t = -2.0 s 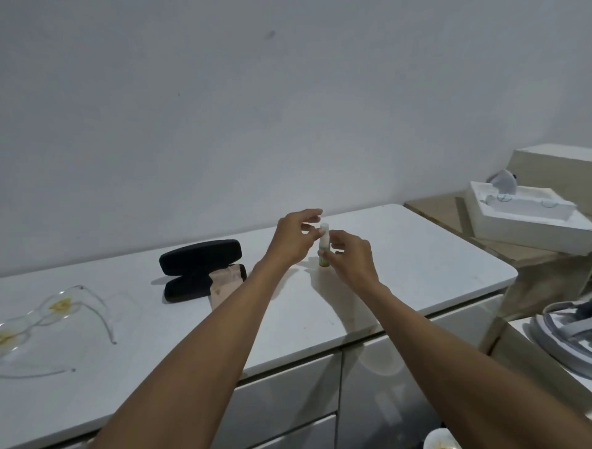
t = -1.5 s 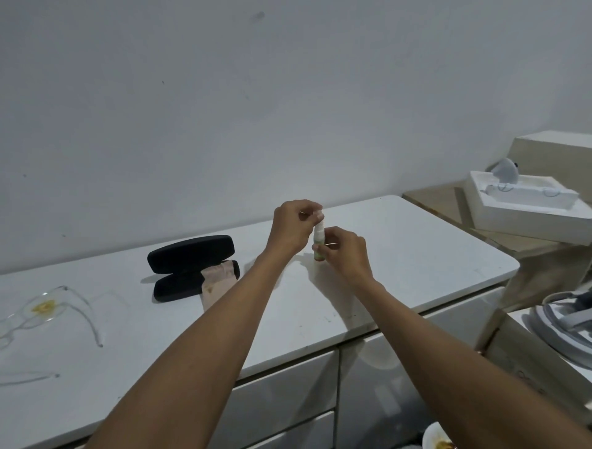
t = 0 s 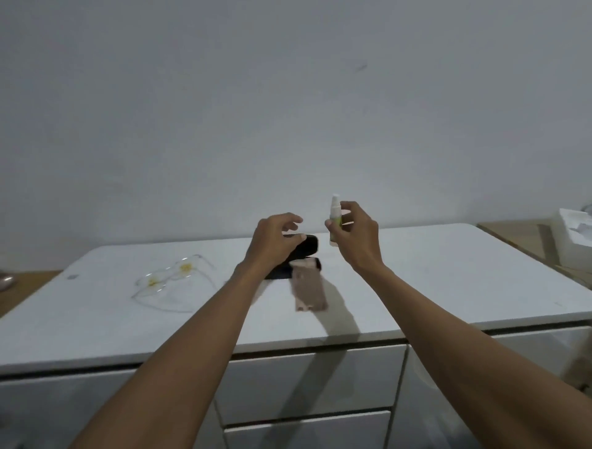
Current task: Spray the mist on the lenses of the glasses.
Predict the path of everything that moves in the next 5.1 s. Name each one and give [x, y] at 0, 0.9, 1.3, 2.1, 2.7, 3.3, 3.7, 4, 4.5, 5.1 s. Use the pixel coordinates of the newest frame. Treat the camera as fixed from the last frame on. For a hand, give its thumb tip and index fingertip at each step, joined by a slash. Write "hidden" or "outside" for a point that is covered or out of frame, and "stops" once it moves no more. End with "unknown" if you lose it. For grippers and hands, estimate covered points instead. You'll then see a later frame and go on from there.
small spray bottle with green label: [335, 218] [227, 251] [241, 248] [249, 264] [215, 264] [211, 262] [207, 252] stops
clear-framed glasses: [170, 275] [170, 275] [176, 269] [181, 252] stops
left hand: [302, 237]/[301, 224] [139, 290]/[143, 279] [141, 286]/[146, 276] [150, 264]/[144, 258] [145, 260]/[139, 254] stops
right hand: [330, 220]/[335, 209] [224, 252]/[224, 221] [236, 251]/[239, 220] [242, 268]/[245, 240] [209, 262]/[201, 244] [209, 267]/[197, 240] [198, 255]/[196, 229] stops

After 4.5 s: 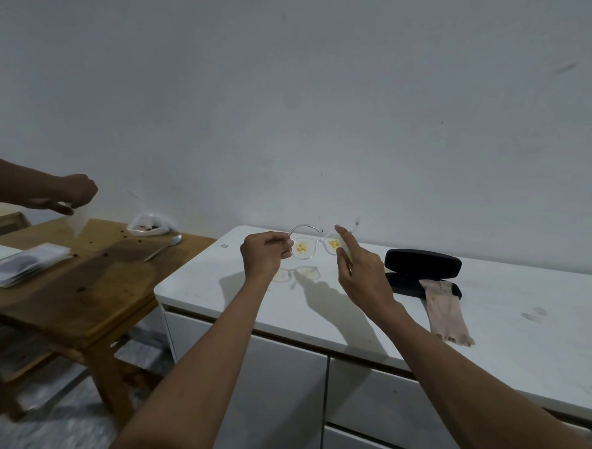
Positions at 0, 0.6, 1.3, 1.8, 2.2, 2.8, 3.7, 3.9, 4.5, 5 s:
small spray bottle with green label: [346, 252] [348, 250] [325, 251] [314, 254] [319, 250] [349, 257] [346, 255] [346, 258] [316, 258] [325, 258]
right hand: [342, 251]/[338, 225] [343, 250]/[339, 229] [321, 252]/[316, 227] [311, 253]/[305, 226] [317, 250]/[316, 232] [345, 262]/[347, 236] [341, 257]/[340, 234] [341, 258]/[338, 242] [311, 259]/[316, 239] [318, 261]/[324, 239]

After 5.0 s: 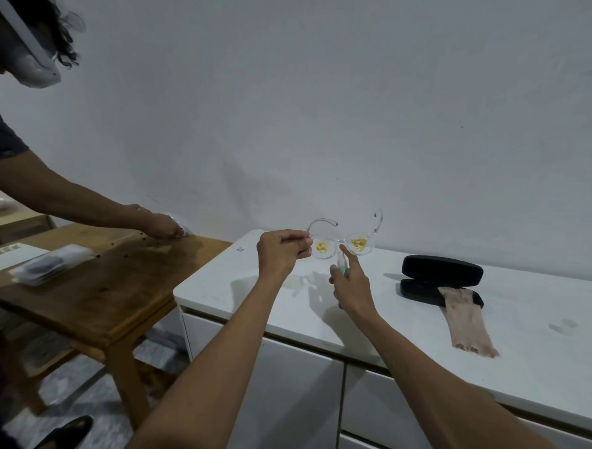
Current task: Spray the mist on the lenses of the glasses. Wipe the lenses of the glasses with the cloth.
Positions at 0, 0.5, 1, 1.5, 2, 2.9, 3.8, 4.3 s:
small spray bottle with green label: [342, 264] [404, 253] [591, 288] outside stops
clear-framed glasses: [340, 243] [354, 242] [420, 259] [424, 263] [414, 261] [405, 267] [417, 260] [404, 264]
pale pink cloth: [467, 322] [467, 322] [467, 322] [467, 322] [465, 323] [453, 297] [429, 267] [410, 268]
left hand: [309, 243]/[306, 237] [322, 243]/[319, 236] [385, 255]/[381, 249] [390, 258]/[386, 252] [380, 260]/[375, 253] [372, 265]/[369, 259] [385, 258]/[384, 252] [372, 261]/[368, 257]
right hand: [335, 267]/[340, 244] [391, 252]/[395, 249] [566, 289]/[578, 285] outside [474, 320]/[465, 312] [456, 281]/[451, 292] [448, 254]/[447, 248] [418, 257]/[418, 254]

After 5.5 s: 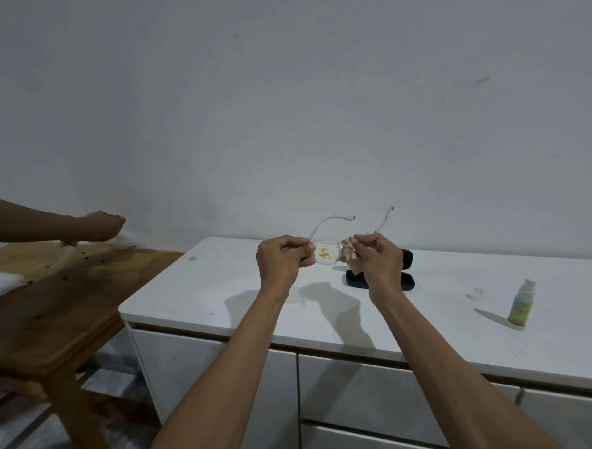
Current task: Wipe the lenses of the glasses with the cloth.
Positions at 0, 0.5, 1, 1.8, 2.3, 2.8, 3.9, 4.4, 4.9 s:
clear-framed glasses: [340, 250] [337, 254] [347, 248] [332, 254] [345, 246] [332, 255] [338, 242] [330, 233] [321, 244]
pale pink cloth: [352, 255] [356, 266] [357, 242] [348, 267] [357, 243] [345, 266] [316, 262] [310, 242] [302, 262]
left hand: [313, 248]/[309, 244] [308, 253]/[303, 249] [318, 249]/[314, 247] [303, 250]/[299, 247] [314, 247]/[312, 244] [302, 253]/[298, 250] [301, 247]/[302, 245] [303, 244]/[302, 243] [294, 251]/[293, 248]
right hand: [349, 242]/[353, 242] [358, 252]/[360, 253] [368, 227]/[371, 230] [345, 254]/[348, 256] [365, 232]/[367, 235] [345, 256]/[343, 257] [322, 252]/[318, 251] [309, 237]/[313, 233] [306, 253]/[302, 254]

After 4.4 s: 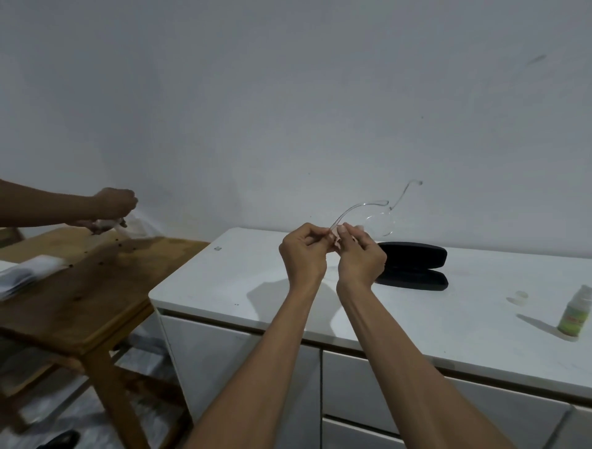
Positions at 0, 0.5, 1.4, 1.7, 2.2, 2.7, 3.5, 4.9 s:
clear-framed glasses: [360, 228] [350, 239] [357, 229] [355, 238] [368, 228] [357, 236] [367, 226] [302, 242]
pale pink cloth: [339, 236] [329, 257] [340, 244] [336, 258] [343, 235] [333, 247] [344, 237] [367, 262]
left hand: [330, 238]/[329, 237] [321, 245]/[320, 242] [332, 238]/[330, 237] [324, 243]/[323, 241] [336, 235]/[333, 237] [324, 237]/[323, 237] [334, 236]/[333, 239] [277, 247]/[276, 245]
right hand: [336, 231]/[341, 227] [334, 248]/[330, 249] [339, 237]/[336, 238] [338, 250]/[333, 254] [348, 230]/[348, 233] [333, 242]/[332, 246] [343, 234]/[347, 235] [370, 255]/[368, 256]

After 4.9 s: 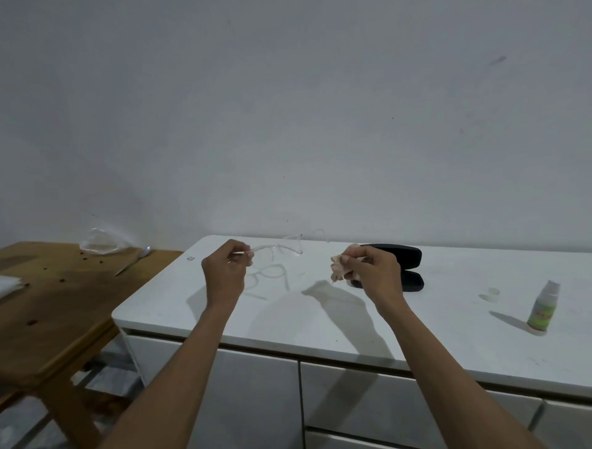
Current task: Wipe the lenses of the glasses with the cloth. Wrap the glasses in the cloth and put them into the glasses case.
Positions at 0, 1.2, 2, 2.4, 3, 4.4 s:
clear-framed glasses: [276, 249] [269, 270] stops
pale pink cloth: [342, 268] [351, 261] [402, 259] [408, 247] [406, 262] [391, 260]
left hand: [249, 256]/[248, 254] [230, 275]/[237, 248] [391, 238]/[387, 246] [403, 217]/[394, 229] [405, 230]/[391, 230] [360, 229]/[360, 227]
right hand: [345, 260]/[343, 261] [353, 254]/[355, 242] [411, 242]/[405, 243] [410, 230]/[426, 223] [399, 229]/[396, 236] [438, 235]/[435, 237]

